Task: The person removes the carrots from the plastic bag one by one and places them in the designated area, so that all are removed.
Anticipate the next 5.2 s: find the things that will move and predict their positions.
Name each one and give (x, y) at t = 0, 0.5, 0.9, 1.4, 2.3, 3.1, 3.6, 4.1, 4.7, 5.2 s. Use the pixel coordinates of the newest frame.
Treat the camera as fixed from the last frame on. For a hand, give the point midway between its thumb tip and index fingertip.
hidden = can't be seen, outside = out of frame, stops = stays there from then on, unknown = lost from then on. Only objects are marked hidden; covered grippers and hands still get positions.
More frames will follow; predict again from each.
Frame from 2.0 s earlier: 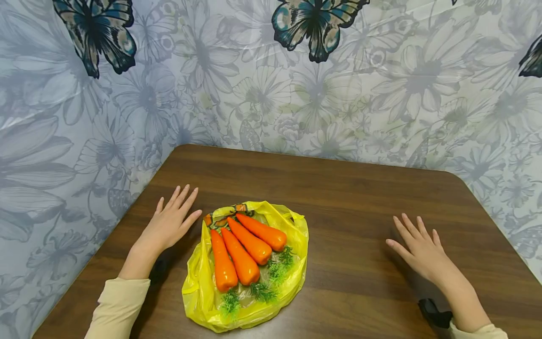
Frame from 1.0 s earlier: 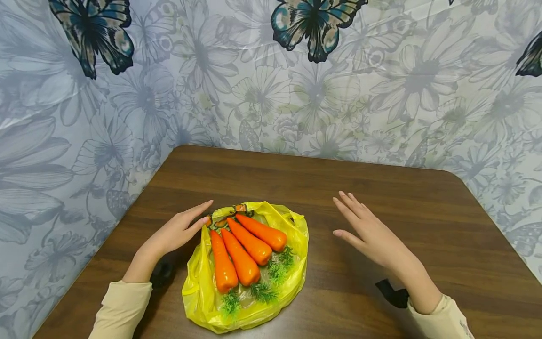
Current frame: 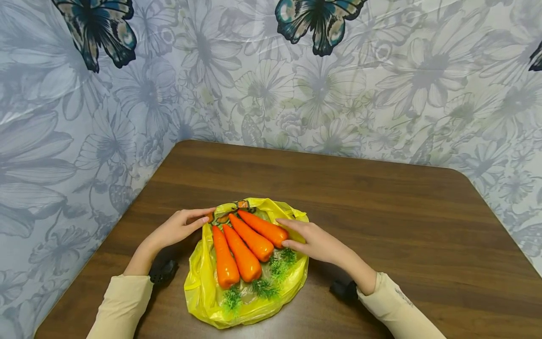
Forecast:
orange carrot with green top: (266, 229) (266, 229) (263, 226) (262, 225) (265, 223) (289, 199) (313, 193) (316, 197) (313, 202) (314, 203)
right hand: (278, 234) (275, 233) (274, 233) (274, 231) (280, 227) (306, 206) (327, 198) (330, 202) (328, 209) (328, 206)

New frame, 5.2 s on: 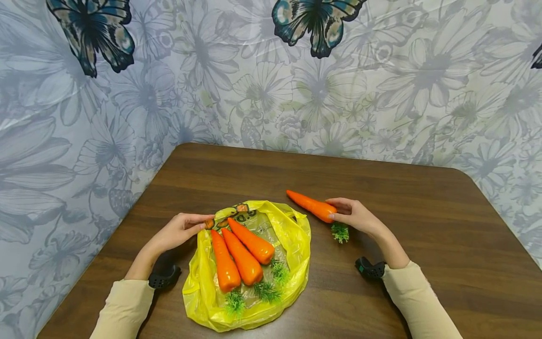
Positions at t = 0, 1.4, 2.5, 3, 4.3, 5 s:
orange carrot with green top: (253, 243) (253, 243) (251, 241) (251, 242) (268, 219) (302, 199)
right hand: (329, 209) (262, 237) (256, 251) (257, 248) (277, 227) (311, 208)

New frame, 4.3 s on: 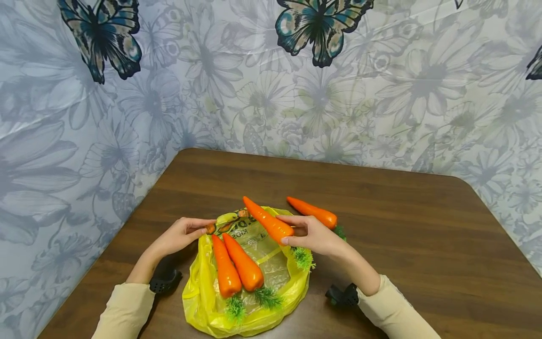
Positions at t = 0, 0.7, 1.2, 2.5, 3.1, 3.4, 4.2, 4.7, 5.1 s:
orange carrot with green top: (270, 222) (304, 203) (324, 196) (323, 199) (321, 200) stops
right hand: (279, 230) (313, 211) (332, 203) (332, 203) (331, 203) (331, 202) (339, 198) (317, 197) (278, 224)

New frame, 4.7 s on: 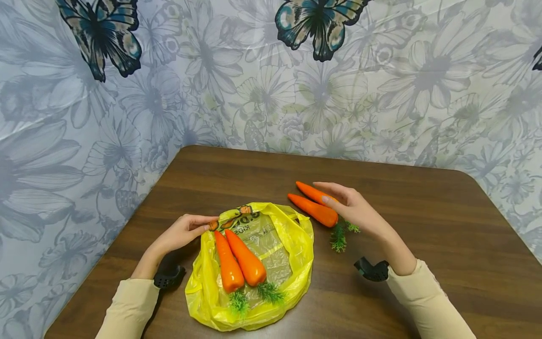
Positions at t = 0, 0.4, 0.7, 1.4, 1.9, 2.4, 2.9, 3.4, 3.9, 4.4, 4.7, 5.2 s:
orange carrot with green top: (246, 259) (246, 259) (246, 259) (245, 257) (246, 256) (247, 252) (247, 251) (248, 250) (247, 247) (251, 237) (257, 228) (272, 207)
right hand: (318, 193) (280, 220) (256, 242) (241, 269) (244, 267) (248, 261) (252, 258) (254, 255) (257, 248) (262, 239) (268, 231) (284, 212)

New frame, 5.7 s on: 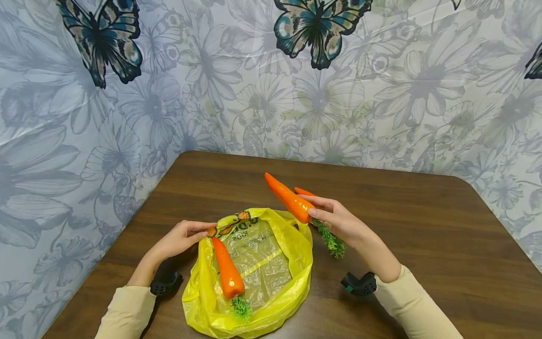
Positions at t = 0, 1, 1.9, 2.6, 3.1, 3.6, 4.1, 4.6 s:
orange carrot with green top: (290, 199) (335, 198) (334, 201) (327, 207) stops
right hand: (302, 205) (350, 203) (345, 205) (341, 208) (340, 207) (347, 201) (341, 197) (280, 224)

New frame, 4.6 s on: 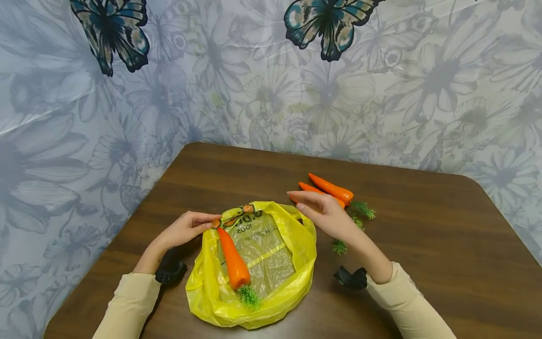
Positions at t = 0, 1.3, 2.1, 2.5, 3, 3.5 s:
orange carrot with green top: (235, 259) (231, 259) (233, 255) (235, 257) (244, 244) (280, 211)
right hand: (293, 201) (225, 265) (229, 259) (233, 257) (245, 244) (283, 212)

